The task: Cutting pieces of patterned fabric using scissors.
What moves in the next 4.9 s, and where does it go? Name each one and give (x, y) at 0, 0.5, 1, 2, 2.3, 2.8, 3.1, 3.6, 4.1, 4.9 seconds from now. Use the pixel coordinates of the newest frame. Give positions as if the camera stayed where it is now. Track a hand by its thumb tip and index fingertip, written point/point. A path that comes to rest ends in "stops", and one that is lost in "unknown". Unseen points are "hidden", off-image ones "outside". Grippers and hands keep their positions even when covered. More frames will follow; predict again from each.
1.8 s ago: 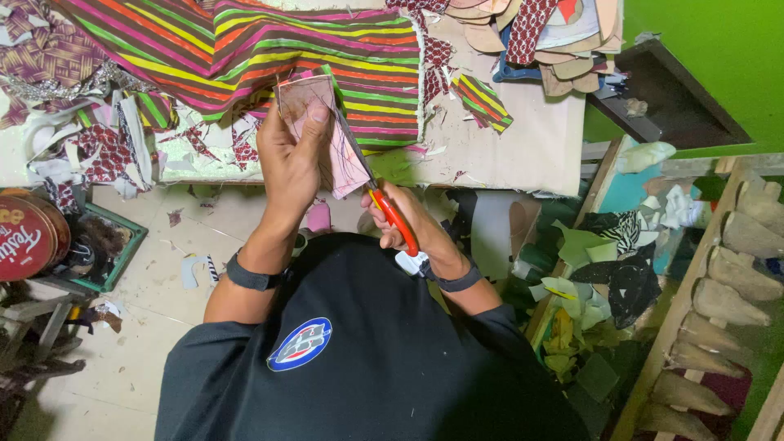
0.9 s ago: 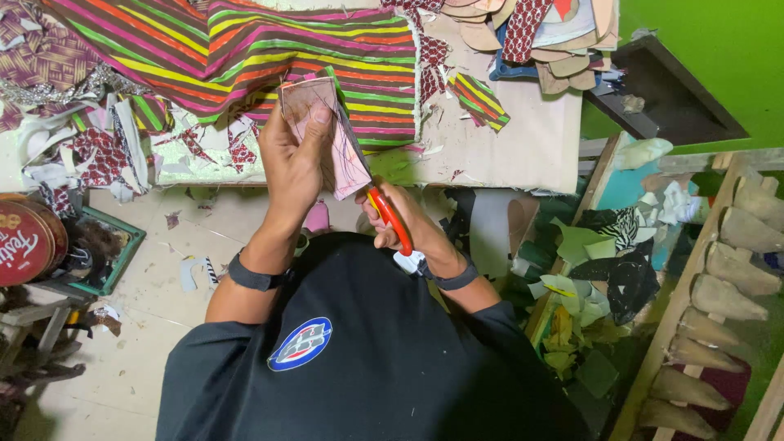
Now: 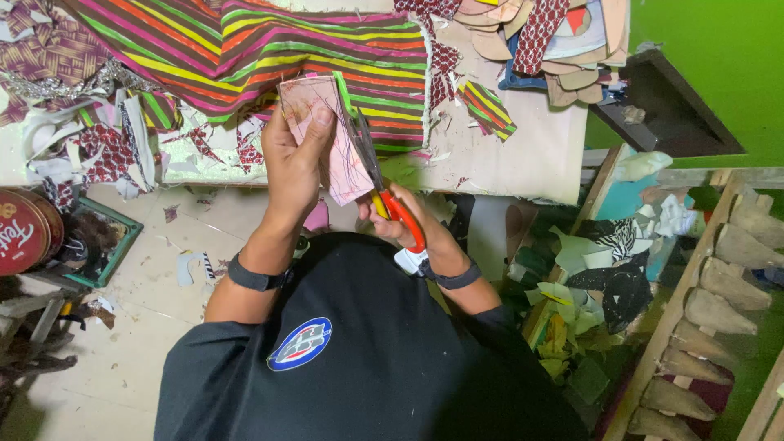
scissors with orange and yellow handles: (379, 187) (384, 181) (385, 174) (390, 156) (399, 148) (380, 175) (356, 189) (339, 202) (334, 196) (326, 188)
pink pattern template: (336, 138) (319, 131) (316, 117) (305, 114) (338, 102) (307, 153) (296, 161) (299, 166) stops
small curved striped fabric piece: (343, 98) (328, 86) (323, 95) hidden hidden hidden hidden (303, 144) (305, 142) (310, 143)
left hand: (325, 112)/(323, 96) (309, 101)/(307, 83) (302, 87)/(298, 66) (318, 88)/(319, 78) (356, 84)/(359, 74) (307, 144)/(307, 136) (291, 156)/(282, 153) (294, 155)/(292, 148) stops
right hand: (380, 230)/(366, 210) (374, 206)/(378, 194) (381, 199)/(385, 186) (393, 179)/(391, 161) (393, 173)/(395, 162) (381, 194)/(378, 184) (361, 207)/(351, 204) (348, 223)/(338, 221) (339, 213)/(334, 212) (329, 211)/(323, 205)

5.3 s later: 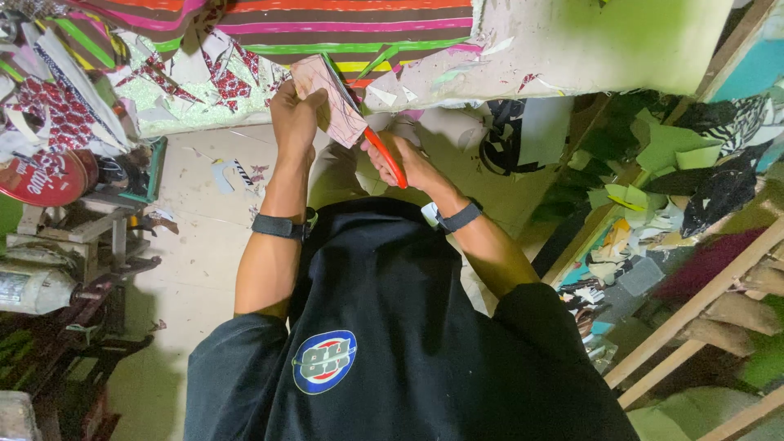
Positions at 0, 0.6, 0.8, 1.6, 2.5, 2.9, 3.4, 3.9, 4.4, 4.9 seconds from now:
scissors with orange and yellow handles: (366, 129) (368, 128) (367, 129) (376, 145) (372, 145) (371, 144) (371, 143) (374, 148) (374, 145) (372, 141)
pink pattern template: (332, 102) (333, 101) (332, 104) (338, 115) (333, 120) stops
left hand: (321, 91)/(320, 81) (323, 92)/(322, 80) (323, 93)/(321, 81) (330, 103)/(320, 76) (328, 106)/(319, 77) (332, 108)/(321, 79) stops
right hand: (374, 154)/(366, 149) (375, 154)/(368, 151) (376, 154)/(368, 153) (389, 167)/(370, 165) (396, 174)/(379, 184) (395, 172)/(381, 188) (391, 174)/(374, 174) (394, 180)/(384, 190) (393, 181)/(379, 183) (388, 176)/(384, 189)

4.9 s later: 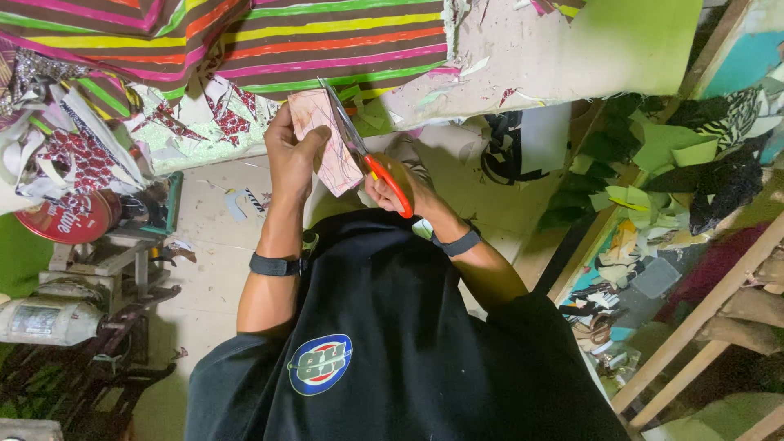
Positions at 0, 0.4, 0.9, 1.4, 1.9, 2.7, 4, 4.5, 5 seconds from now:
right hand: (381, 186)/(380, 199) (386, 185)/(380, 196) (387, 187)/(383, 199) (387, 185)/(373, 190) (389, 181)/(364, 174) (383, 180)/(358, 164) (390, 177)/(365, 177) stops

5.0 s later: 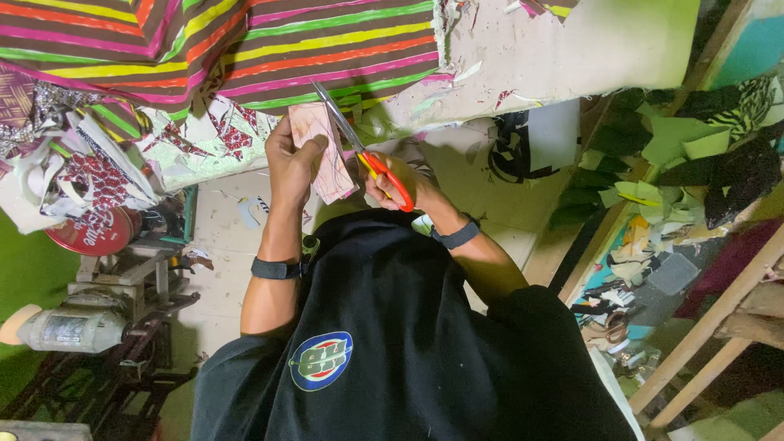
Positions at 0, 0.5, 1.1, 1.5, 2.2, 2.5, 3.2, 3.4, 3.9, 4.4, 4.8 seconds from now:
scissors with orange and yellow handles: (361, 152) (360, 149) (360, 150) (392, 95) (427, 67) (433, 67) (420, 100) stops
pink pattern template: (323, 152) (323, 153) (321, 157) (317, 147) (359, 99) (375, 93) (398, 44) (408, 55) (402, 95) (386, 97) (386, 97)
small curved striped fabric piece: hidden hidden hidden (329, 129) (376, 86) (352, 103) (353, 54) (363, 59) (304, 87) (356, 102) (427, 73)
thin green fabric strip: hidden hidden hidden (346, 101) (329, 71) stops
left hand: (321, 140)/(318, 113) (321, 141)/(316, 117) (322, 144)/(317, 120) (313, 139)/(306, 115) (380, 109)/(366, 88) (404, 117)/(382, 106) (362, 128)/(361, 111) (338, 120)/(338, 116) (285, 134)/(282, 134) (325, 130)/(311, 132) (397, 75)/(399, 82)
right hand: (384, 179)/(364, 180) (384, 179)/(363, 178) (382, 178)/(367, 179) (393, 123)/(395, 112) (453, 80)/(451, 60) (461, 89)/(463, 71) (403, 76)/(399, 64) (413, 90)/(409, 84) (412, 101)/(425, 85) (425, 134)/(393, 120) (473, 106)/(475, 123)

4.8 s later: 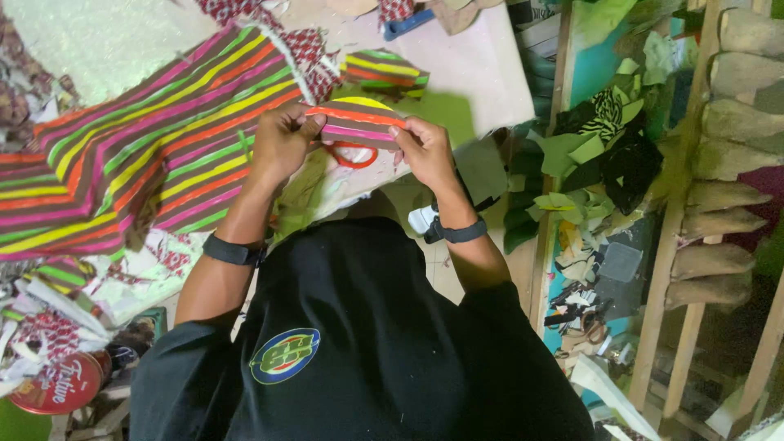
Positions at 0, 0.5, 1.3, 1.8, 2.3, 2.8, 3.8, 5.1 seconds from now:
pink pattern template: (344, 168) (344, 168) (344, 168) (381, 139) (376, 123) (366, 128) (347, 139) (288, 182)
small curved striped fabric piece: (356, 123) (410, 69) (406, 43) stops
large striped fabric sheet: (135, 153) (135, 153) (135, 153) (135, 153) (135, 153) (183, 157) (186, 146) (196, 150)
left hand: (323, 117)/(326, 123) (377, 63)/(371, 65) (264, 119)/(266, 118) (229, 175)/(230, 167) (233, 189)/(234, 188) (252, 181)/(239, 167) (266, 197)/(262, 184) (246, 192)/(246, 186)
right hand: (391, 131)/(397, 144) (444, 80)/(445, 91) (414, 114)/(410, 97) (378, 111)/(378, 100) (366, 118)/(366, 113) (359, 130)/(358, 126) (348, 136)/(349, 135) (291, 168)/(295, 158)

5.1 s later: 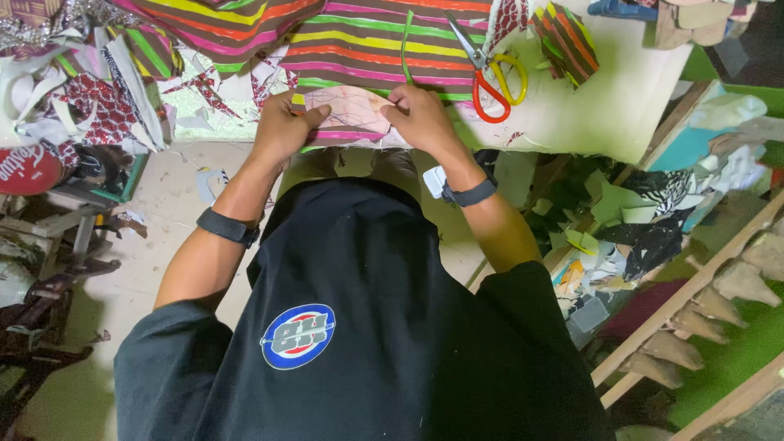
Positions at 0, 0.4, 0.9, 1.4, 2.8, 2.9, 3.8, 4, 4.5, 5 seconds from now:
pink pattern template: (349, 109) (386, 74) (408, 51) (363, 58) (341, 158) stops
large striped fabric sheet: (300, 31) (298, 30) (285, 19) (290, 9) (286, 38) stops
left hand: (328, 109)/(329, 102) (353, 80)/(355, 59) (363, 58)/(368, 34) (326, 69)/(328, 59) (445, 127)/(433, 87) (434, 119)/(407, 120) (448, 118)/(440, 144) (441, 121)/(429, 148) (410, 143)/(440, 136) (402, 110)/(412, 127)
right hand: (385, 109)/(393, 99) (449, 80)/(419, 95) (460, 92)/(449, 104) (493, 123)/(497, 114) (359, 220)/(354, 94) (362, 222)/(359, 100) (366, 164)/(361, 120) (376, 157)/(360, 131) (407, 229)/(358, 121) (383, 211)/(361, 79)

